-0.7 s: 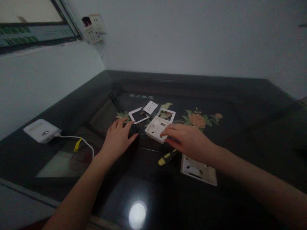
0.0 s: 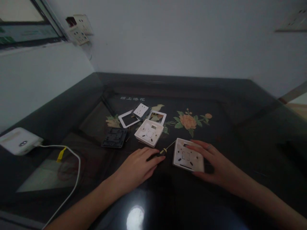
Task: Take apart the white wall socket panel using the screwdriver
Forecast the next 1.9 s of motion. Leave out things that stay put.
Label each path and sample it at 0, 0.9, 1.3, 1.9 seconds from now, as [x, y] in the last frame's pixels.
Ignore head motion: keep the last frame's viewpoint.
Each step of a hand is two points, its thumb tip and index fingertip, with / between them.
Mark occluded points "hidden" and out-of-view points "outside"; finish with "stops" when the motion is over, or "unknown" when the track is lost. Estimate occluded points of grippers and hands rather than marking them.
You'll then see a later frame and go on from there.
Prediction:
white square socket back box: [189, 155] [166, 106] [162, 110] [163, 111]
white square socket back box: [149, 133] [147, 133] [140, 134] [139, 135]
left hand: [153, 165]/[164, 158] [149, 157]/[156, 141] [147, 156]/[152, 142] [151, 155]/[153, 149]
right hand: [195, 170]/[186, 147] [166, 110]/[167, 105] [163, 116]/[164, 109] [165, 149]/[158, 147]

